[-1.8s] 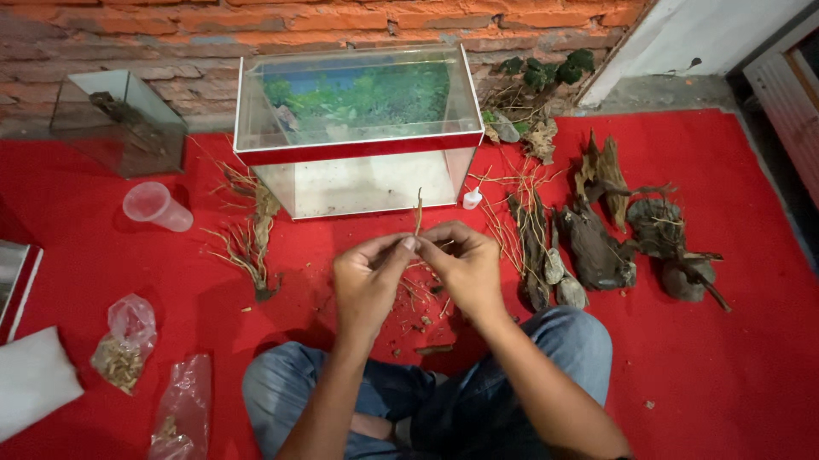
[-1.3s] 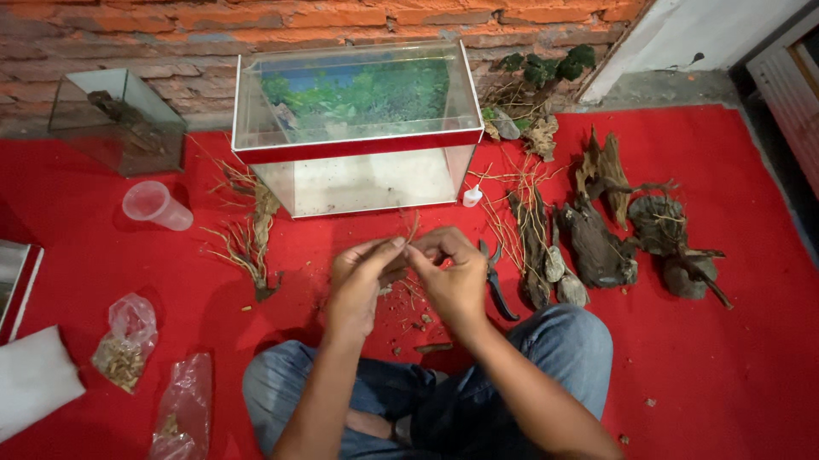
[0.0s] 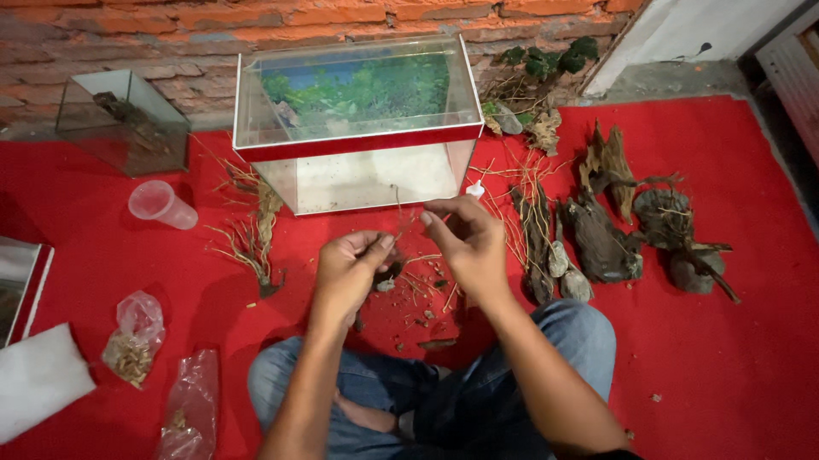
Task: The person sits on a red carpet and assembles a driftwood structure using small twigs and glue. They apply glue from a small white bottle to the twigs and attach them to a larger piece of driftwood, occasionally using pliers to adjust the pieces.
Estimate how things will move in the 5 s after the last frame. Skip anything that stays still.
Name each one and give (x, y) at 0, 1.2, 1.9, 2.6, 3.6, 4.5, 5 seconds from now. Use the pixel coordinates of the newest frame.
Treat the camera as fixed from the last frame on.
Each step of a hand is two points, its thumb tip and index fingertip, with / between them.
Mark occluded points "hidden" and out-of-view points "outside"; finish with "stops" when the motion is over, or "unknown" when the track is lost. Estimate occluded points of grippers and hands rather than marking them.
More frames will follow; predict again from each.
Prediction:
small forked twig: (406, 225) (422, 227) (422, 228) (417, 229) (417, 231) (462, 276) (449, 266)
left hand: (392, 239)/(396, 242) (402, 233)/(403, 220) (406, 237)/(413, 231) (399, 240)/(407, 234) (402, 243)/(403, 231) (391, 286)/(381, 265) (394, 274)/(390, 272)
right hand: (422, 216)/(425, 207) (441, 218)/(442, 223) (437, 218)/(438, 223) (430, 220)/(432, 221) (432, 217)/(431, 220) (479, 273)/(478, 273) (460, 266)/(460, 261)

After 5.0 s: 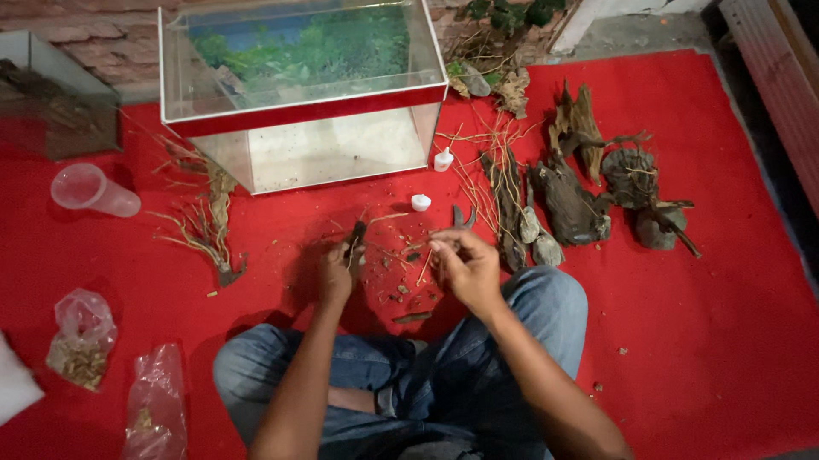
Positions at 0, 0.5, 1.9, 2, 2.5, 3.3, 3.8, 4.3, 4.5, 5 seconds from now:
small forked twig: (417, 245) (400, 243) (378, 241) (378, 241) (374, 242) (364, 243) (365, 243) (364, 247) (361, 246) (371, 270)
dark driftwood branch with glued twigs and stone base: (354, 247) (345, 236) (349, 248) (349, 248) (346, 248) (342, 250) (342, 251) (341, 252) (339, 252) (336, 266)
left hand: (363, 254)/(360, 253) (360, 237)/(357, 247) (377, 243)/(360, 238) (376, 246)/(360, 234) (375, 244)/(365, 240) (365, 248)/(362, 246) (363, 247)/(363, 242) (355, 245)/(359, 240) (353, 243)/(364, 253) (345, 251)/(362, 262)
right hand: (430, 245)/(429, 239) (414, 241)/(412, 237) (391, 250)/(387, 248) (392, 251)/(387, 247) (386, 248)/(385, 243) (372, 251)/(368, 244) (376, 251)/(373, 246) (369, 256)/(368, 250) (366, 254)/(364, 251) (380, 281)/(377, 277)

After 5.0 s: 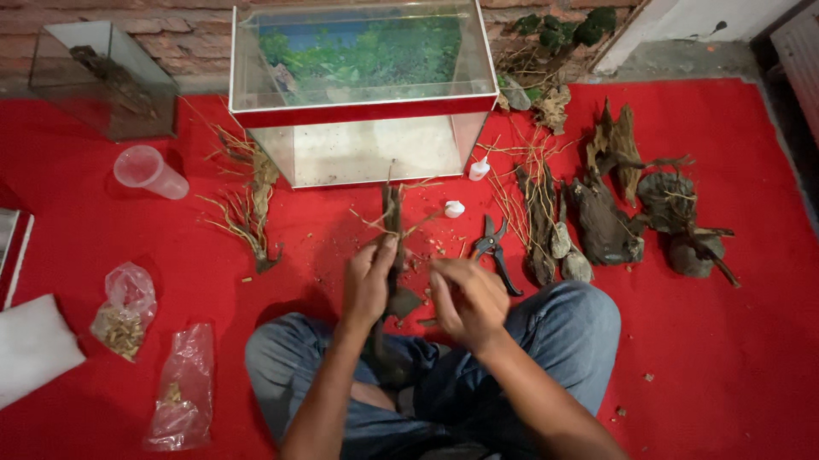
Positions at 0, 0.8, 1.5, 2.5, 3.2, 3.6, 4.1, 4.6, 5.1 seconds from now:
small forked twig: (424, 259) (391, 270) (339, 279) (385, 246) (358, 234) (361, 238) (368, 245) (388, 257) (396, 272)
dark driftwood branch with glued twigs and stone base: (390, 253) (379, 263) (341, 278) (360, 255) (363, 257) (359, 260) (361, 262) (364, 261) (353, 243)
left hand: (391, 242)/(405, 255) (377, 268)/(384, 251) (342, 277)/(371, 274) (365, 237)/(383, 239) (377, 243)/(391, 260) (371, 242)/(386, 256) (371, 245)/(387, 256) (376, 246)/(388, 239) (361, 232)/(374, 225)
right hand: (431, 271)/(429, 267) (389, 279)/(399, 239) (355, 291)/(372, 250) (378, 260)/(395, 233) (383, 249)/(383, 232) (385, 253)/(386, 232) (379, 257)/(386, 234) (384, 249)/(386, 245) (396, 279)/(398, 271)

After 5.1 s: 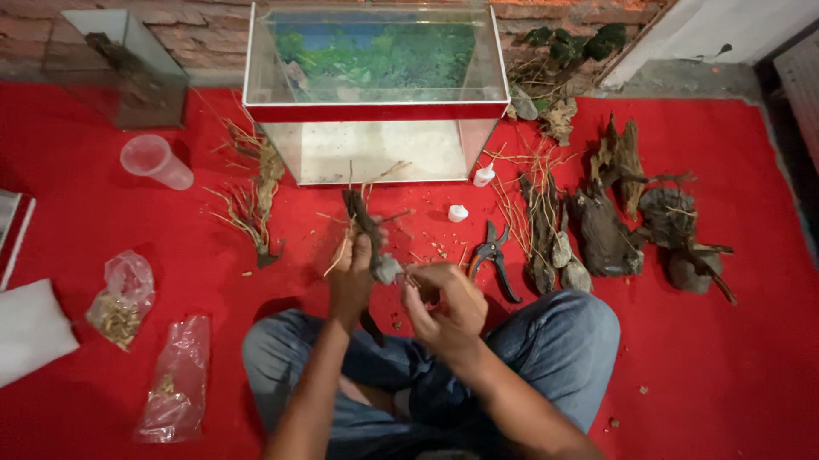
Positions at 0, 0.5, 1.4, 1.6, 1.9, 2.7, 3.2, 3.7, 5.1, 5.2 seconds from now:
small forked twig: (406, 272) (468, 231) (481, 164) (487, 149) (498, 150) (475, 153) (446, 164) (412, 185) (419, 183) (419, 183)
dark driftwood branch with glued twigs and stone base: (369, 240) (378, 238) (395, 253) (396, 253) (396, 252) (387, 258) (406, 252) stops
left hand: (369, 231)/(382, 225) (378, 237)/(383, 247) (389, 271)/(390, 247) (385, 272)/(388, 245) (384, 271)/(387, 244) (375, 289)/(371, 251) (305, 225)/(297, 211) (411, 199)/(397, 193) (404, 209)/(396, 192) (412, 205)/(406, 195)
right hand: (406, 279)/(408, 271) (464, 236)/(468, 234) (475, 173)/(480, 168) (484, 173)/(492, 163) (492, 171)/(503, 163) (475, 167)/(483, 160) (448, 180)/(458, 172) (417, 204)/(426, 197) stops

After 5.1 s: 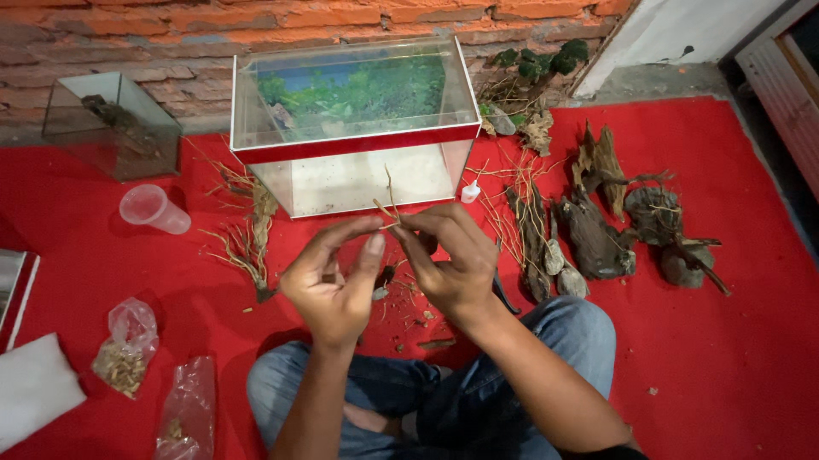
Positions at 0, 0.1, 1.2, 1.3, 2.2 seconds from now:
small forked twig: (392, 211) (391, 211) (389, 211) (388, 211) (363, 214)
left hand: (380, 236)/(371, 221) (387, 232)/(380, 223) (375, 237)/(370, 216) (352, 226)/(355, 209) (373, 221)/(365, 219)

